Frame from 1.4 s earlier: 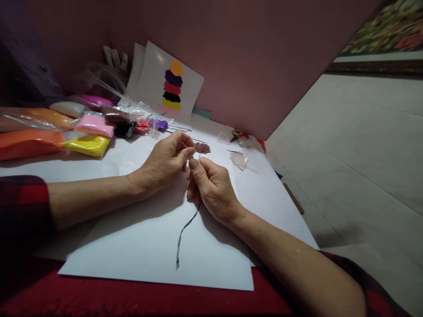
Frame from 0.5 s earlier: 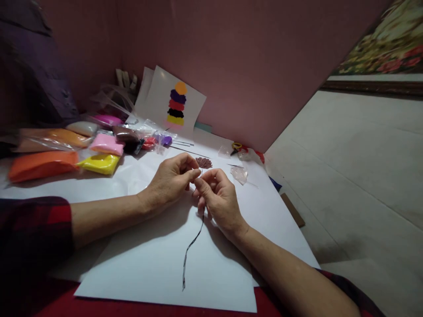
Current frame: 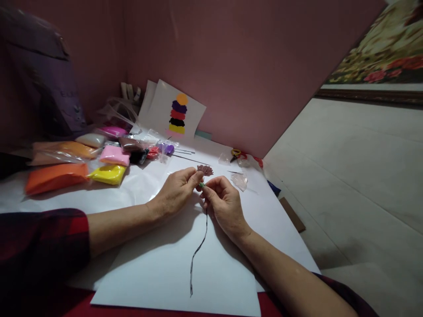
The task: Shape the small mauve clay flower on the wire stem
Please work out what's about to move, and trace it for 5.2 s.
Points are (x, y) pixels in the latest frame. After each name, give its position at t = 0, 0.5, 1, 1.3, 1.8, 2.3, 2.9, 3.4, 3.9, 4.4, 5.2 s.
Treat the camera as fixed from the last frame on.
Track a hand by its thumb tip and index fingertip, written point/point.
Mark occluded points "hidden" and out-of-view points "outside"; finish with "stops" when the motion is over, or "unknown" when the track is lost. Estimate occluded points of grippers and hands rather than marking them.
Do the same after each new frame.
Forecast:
left hand: (203, 173)/(199, 186) (207, 177)/(199, 197) (204, 184)/(203, 189) (202, 186)/(205, 188) (205, 176)/(203, 192) (207, 180)/(205, 191) (201, 185)/(205, 187) (206, 183)/(206, 188) (203, 184)/(201, 193) (206, 183)/(199, 193) (209, 180)/(200, 196)

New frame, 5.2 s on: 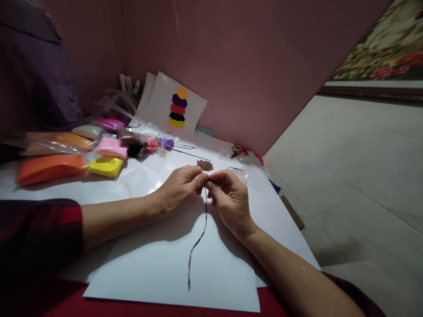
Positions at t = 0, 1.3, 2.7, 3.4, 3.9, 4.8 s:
left hand: (209, 173)/(200, 190) (212, 181)/(204, 185) (210, 186)/(201, 188) stops

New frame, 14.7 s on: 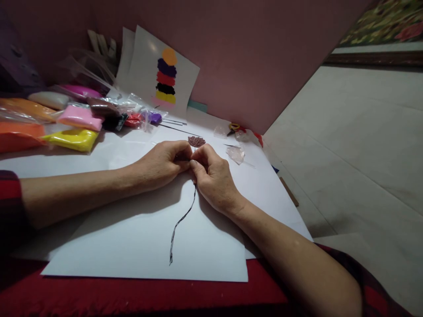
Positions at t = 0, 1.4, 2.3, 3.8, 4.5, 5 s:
left hand: (194, 163)/(188, 165) (194, 162)/(190, 164) (194, 147)/(186, 166) (196, 151)/(191, 159) (198, 155)/(192, 158) (197, 156)/(192, 160)
right hand: (195, 163)/(195, 164) (194, 162)/(194, 164) (188, 152)/(193, 164) (194, 145)/(194, 165) stops

